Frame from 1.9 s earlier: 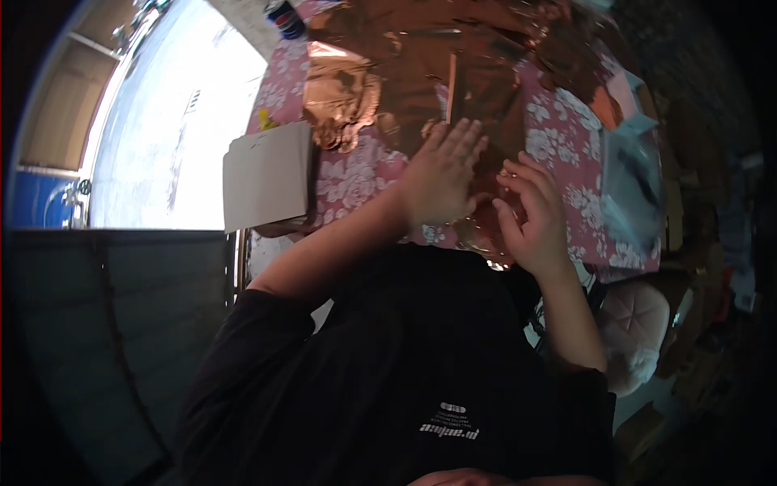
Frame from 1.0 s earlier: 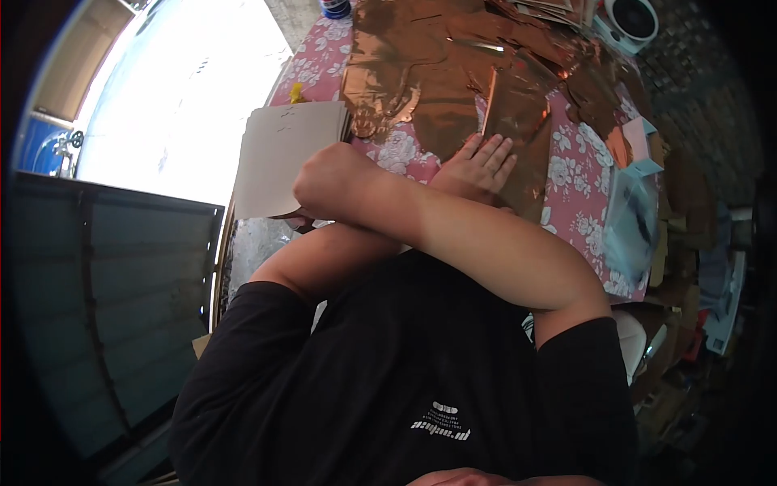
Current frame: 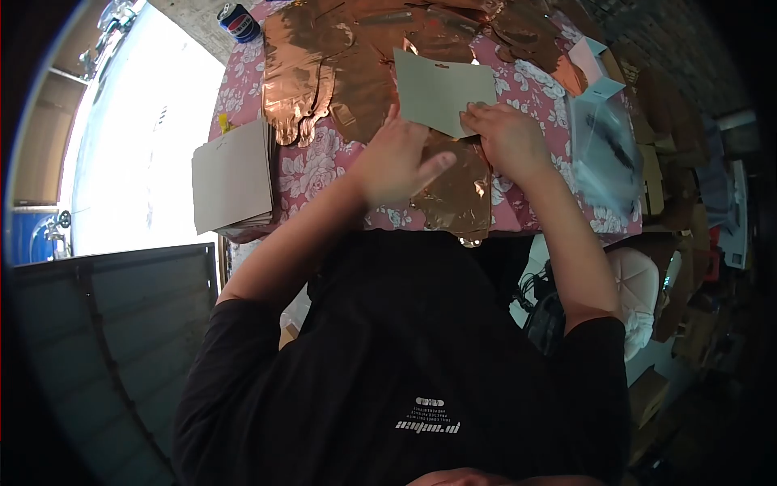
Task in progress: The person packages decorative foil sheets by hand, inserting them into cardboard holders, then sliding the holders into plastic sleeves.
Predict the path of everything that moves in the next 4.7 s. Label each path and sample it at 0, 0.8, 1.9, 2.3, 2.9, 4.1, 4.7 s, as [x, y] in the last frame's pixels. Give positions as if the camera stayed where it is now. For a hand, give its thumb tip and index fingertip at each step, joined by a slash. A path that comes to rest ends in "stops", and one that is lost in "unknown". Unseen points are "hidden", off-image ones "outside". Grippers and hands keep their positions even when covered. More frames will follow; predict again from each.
copper foil balloon sheet: [454, 164] [448, 176] [445, 166] [454, 105] [438, 103] [446, 103] [444, 100]
cardboard card printed FALL: [442, 92] [445, 98] [448, 101] [407, 70] [398, 118] [440, 60] [457, 53]
left hand: [450, 160]/[432, 107] [414, 132]/[438, 118] [415, 130]/[448, 121] [397, 118]/[402, 115] [410, 73]/[416, 61] [457, 188]/[456, 129] [457, 189]/[454, 128]
right hand: [485, 130]/[466, 115] [489, 136]/[475, 117] [487, 196]/[474, 184] [490, 76]/[480, 80] [465, 72]/[463, 86] [486, 85]/[490, 61] [493, 82]/[509, 63]

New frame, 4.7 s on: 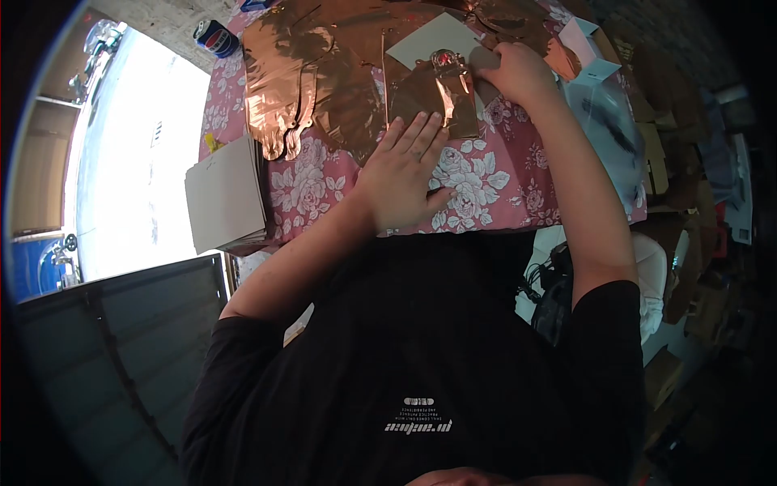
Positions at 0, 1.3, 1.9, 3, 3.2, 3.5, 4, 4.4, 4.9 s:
copper foil balloon sheet: [430, 97] [427, 87] [425, 70] [417, 81] [419, 83] [434, 95] [435, 104] [427, 100] [428, 105]
cardboard card printed FALL: [439, 46] [470, 53] [432, 132] [533, 104] stops
left hand: [449, 190]/[441, 127] [451, 186]/[439, 124] [450, 194]/[442, 151] [448, 179]/[436, 121] [429, 160]/[416, 107] [431, 178]/[421, 128] [451, 204]/[448, 149] [433, 192]/[425, 139] [407, 200]/[390, 150]
right hand: [480, 73]/[496, 52] [488, 61]/[510, 42] [470, 159]/[444, 133] [468, 134]/[463, 121] [469, 138]/[462, 123] [475, 166]/[472, 146] [474, 193]/[468, 162] [480, 179]/[467, 150] [480, 181]/[466, 152]

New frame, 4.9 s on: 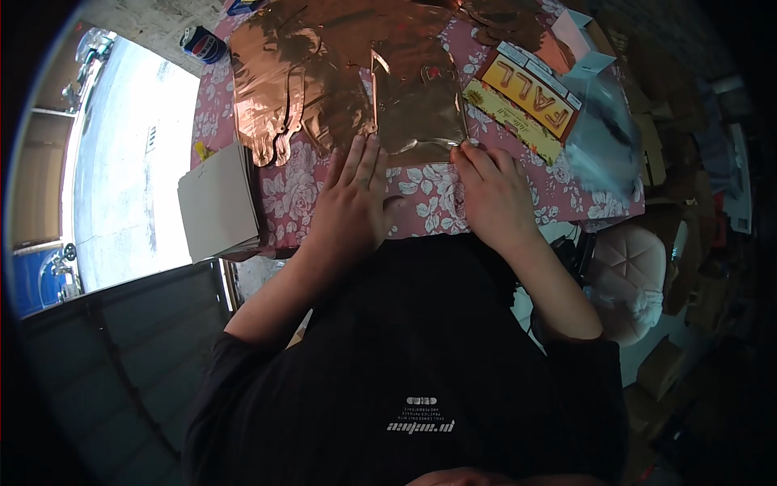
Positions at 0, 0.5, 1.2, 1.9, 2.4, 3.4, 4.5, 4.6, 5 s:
copper foil balloon sheet: [418, 104] [419, 102] [421, 102] [420, 82] [415, 76] [414, 69] [410, 60] stops
cardboard card printed FALL: [522, 101] [522, 101] [524, 94] [435, 150] [406, 145] [414, 133] [424, 130] stops
left hand: [399, 202]/[380, 152] [442, 208]/[428, 150] [441, 208]/[426, 150] [438, 215]/[422, 189] [436, 216]/[417, 205] [394, 193]/[383, 151] [443, 155]/[427, 107] stops
right hand: [473, 181]/[458, 152] [472, 184]/[459, 153] [518, 137]/[517, 99] [450, 202]/[439, 180] [425, 183]/[413, 147] [441, 136]/[425, 111] [427, 58]/[445, 48] [429, 63]/[444, 51] [436, 57]/[436, 43]

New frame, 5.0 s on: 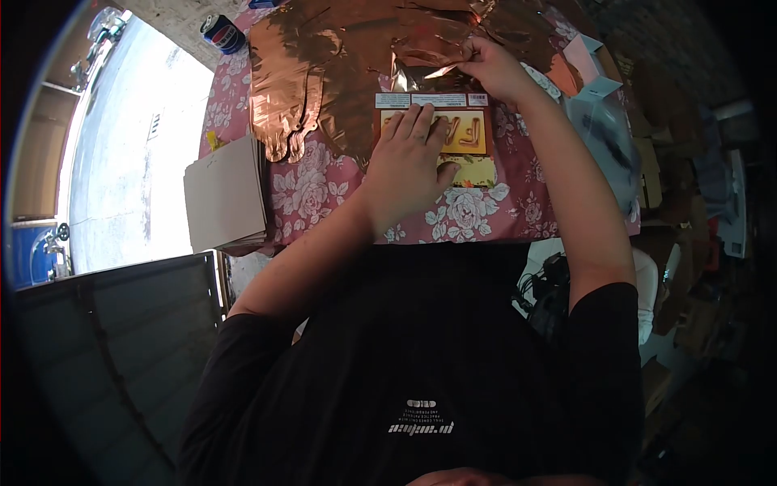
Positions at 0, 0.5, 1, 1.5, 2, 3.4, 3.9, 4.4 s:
copper foil balloon sheet: [430, 70] [428, 86] [435, 116] [449, 130] stops
cardboard card printed FALL: [437, 139] [439, 138] [468, 168] [448, 179] [477, 171] [518, 187] stops
left hand: [454, 164]/[442, 118] [455, 165]/[441, 121] [447, 168]/[444, 150] [434, 131]/[445, 95] [435, 132]/[447, 98] [438, 167]/[450, 138] [434, 161]/[436, 149] [435, 171]/[437, 157]
right hand: [454, 71]/[454, 58] [464, 103]/[458, 91] [471, 126]/[464, 119] [472, 149]/[465, 113] [504, 212]/[516, 170] [484, 145]/[470, 107] [487, 141]/[470, 105] [493, 128]/[485, 102]

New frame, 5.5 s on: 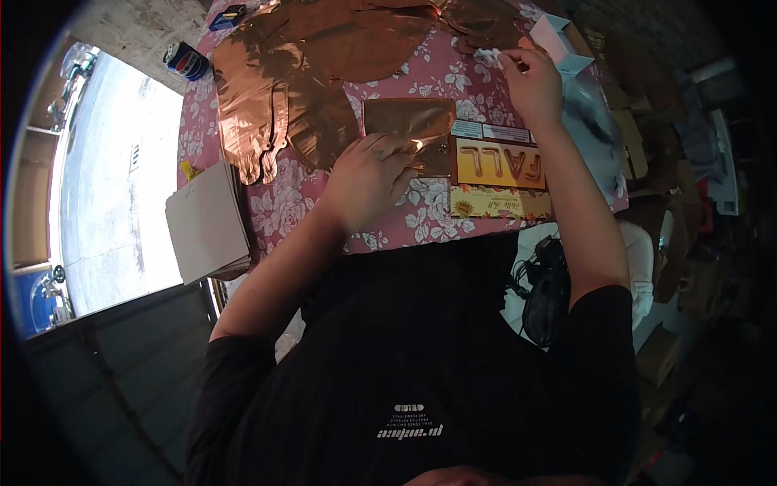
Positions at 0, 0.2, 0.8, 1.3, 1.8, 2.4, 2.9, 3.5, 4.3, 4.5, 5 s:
copper foil balloon sheet: [415, 126] [411, 128] [425, 143] [427, 166] hidden hidden hidden [429, 203] [432, 198] [446, 208] [477, 216]
cardboard card printed FALL: [499, 170] [499, 170] [500, 193] [401, 136] [401, 141] [401, 144] [403, 143] [419, 250] [439, 196] [459, 206] [505, 217]
small white ribbon coil: [500, 56] [431, 94] [413, 131] hidden hidden hidden hidden hidden hidden hidden hidden
left hand: [410, 172]/[412, 157] [410, 173]/[411, 156] [410, 173]/[412, 156] [400, 179]/[395, 173] [409, 219]/[415, 193] [417, 201]/[415, 164] [417, 202]/[414, 165] [306, 162]/[339, 155] [408, 210]/[414, 191] [420, 215]/[430, 203] [455, 208]/[463, 207]
right hand: [497, 59]/[504, 56] [440, 101]/[444, 91] [538, 231]/[522, 207] [454, 154]/[430, 126] [433, 187]/[417, 161] [418, 124]/[410, 81] [424, 134]/[412, 109] [481, 202]/[474, 185] [497, 214]/[503, 174] [478, 218]/[480, 204] [518, 227]/[511, 210]

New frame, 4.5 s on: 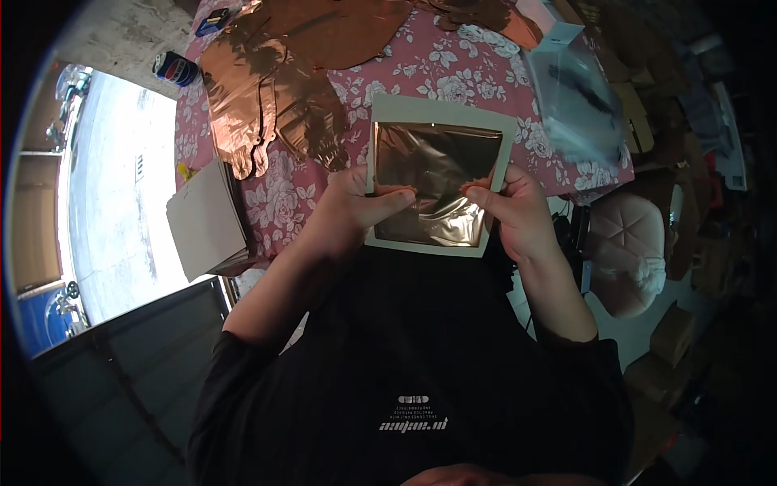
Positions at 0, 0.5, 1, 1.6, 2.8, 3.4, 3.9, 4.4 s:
copper foil balloon sheet: [435, 185] [468, 191] [545, 213] [585, 253] [574, 253] [581, 255] [505, 232] [496, 218]
cardboard card printed FALL: [437, 177] [469, 184] [548, 210] [587, 252] [575, 251] [583, 247] [506, 231] [496, 218]
clear plastic sleeve: hidden hidden [604, 115] [605, 120] [601, 116] [558, 120] [454, 138] [440, 166]
left hand: [407, 193]/[416, 180] [443, 184]/[452, 182] [529, 160]/[522, 153] [581, 145]/[586, 127] [579, 133]/[576, 129] [538, 130]/[545, 126] [462, 175]/[463, 165] [458, 196]/[453, 194]
right hand: [470, 194]/[471, 179] [513, 200]/[505, 183] [563, 231]/[566, 227] [597, 268]/[598, 259] [586, 268]/[589, 265] [599, 268]/[600, 265] [530, 237]/[528, 235] [518, 226]/[520, 224]

